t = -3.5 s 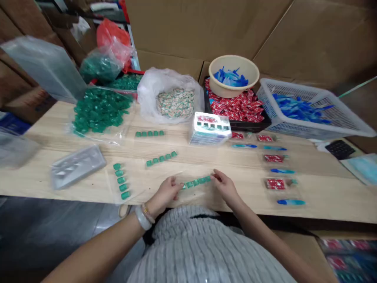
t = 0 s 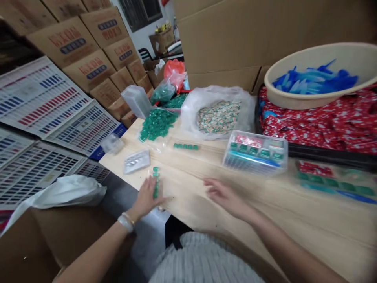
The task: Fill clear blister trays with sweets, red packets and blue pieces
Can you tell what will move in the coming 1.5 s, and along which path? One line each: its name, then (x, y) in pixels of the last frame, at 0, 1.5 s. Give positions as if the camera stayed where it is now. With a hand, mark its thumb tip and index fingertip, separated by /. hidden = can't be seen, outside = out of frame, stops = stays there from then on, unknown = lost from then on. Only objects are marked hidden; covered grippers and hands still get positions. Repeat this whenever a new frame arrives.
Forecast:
clear blister tray of green sweets: (156, 183) outside
clear blister tray of green sweets: (186, 146) outside
left hand: (165, 197)/(160, 179) (375, 265)/outside
right hand: (210, 189)/(206, 181) outside

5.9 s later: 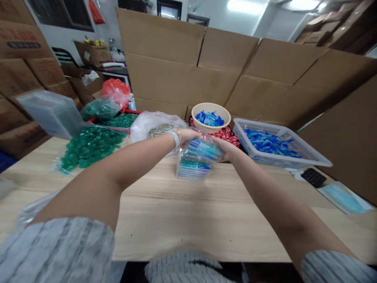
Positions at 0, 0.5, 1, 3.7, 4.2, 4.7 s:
stack of filled blister trays: (196, 161) (196, 160) (196, 159) (339, 205) outside outside
left hand: (204, 137)/(200, 142) (201, 139)/(198, 140) (199, 146)/(199, 152) unknown

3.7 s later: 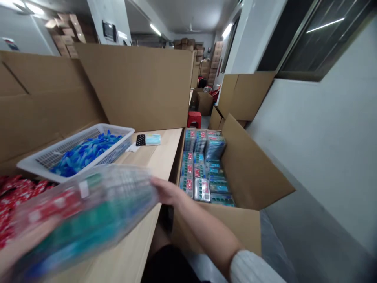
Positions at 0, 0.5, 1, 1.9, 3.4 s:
stack of filled blister trays: (88, 212) (203, 147) (196, 144) (193, 146) hidden
right hand: (150, 179)/(141, 185) (217, 153)/(207, 153) (204, 151)/(198, 151) (200, 145)/(202, 146) outside

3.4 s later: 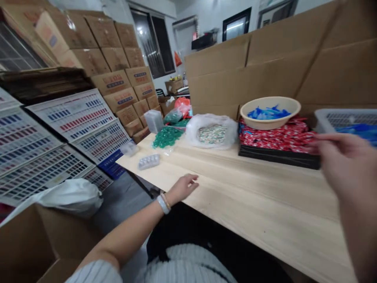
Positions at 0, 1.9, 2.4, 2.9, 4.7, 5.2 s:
stack of empty clear blister trays: (130, 149) (118, 146) (120, 145) (123, 143) (281, 130) (307, 132)
left hand: (196, 184)/(198, 178) (121, 155)/(122, 158) (124, 150)/(124, 152) (128, 146)/(129, 150) (277, 168)/(274, 165) (283, 171)/(273, 169)
right hand: (316, 138)/(308, 137) (137, 146)/(137, 148) (144, 139)/(144, 139) unknown

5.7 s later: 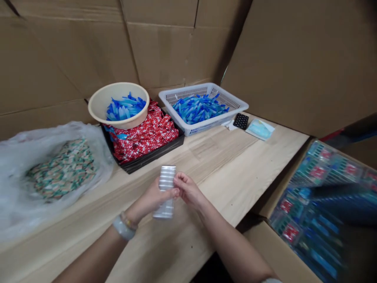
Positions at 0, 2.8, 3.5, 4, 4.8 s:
stack of empty clear blister trays: (166, 192) (160, 210) (148, 219) (141, 227) (146, 244)
empty clear blister tray: hidden hidden hidden (178, 217) (188, 188)
right hand: (175, 180)/(176, 182) (176, 202)/(180, 204) (156, 205)/(161, 202) (184, 207)/(188, 209) (160, 231)/(163, 226)

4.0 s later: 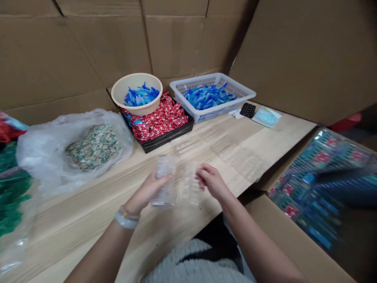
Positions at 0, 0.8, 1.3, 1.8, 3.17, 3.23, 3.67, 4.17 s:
stack of empty clear blister trays: (164, 182) (168, 194) (166, 204) (148, 218) (135, 221) (135, 222) (134, 260) (122, 265)
empty clear blister tray: (190, 185) (198, 165) stops
left hand: (171, 174)/(169, 167) (186, 198)/(179, 179) (181, 199)/(173, 184) (164, 215)/(161, 195) unknown
right hand: (197, 171)/(200, 174) (179, 185)/(180, 184) (243, 201)/(245, 205) (153, 201)/(157, 198) (139, 209)/(147, 208) (147, 208)/(154, 207) (155, 235)/(161, 226) (119, 258)/(129, 250)

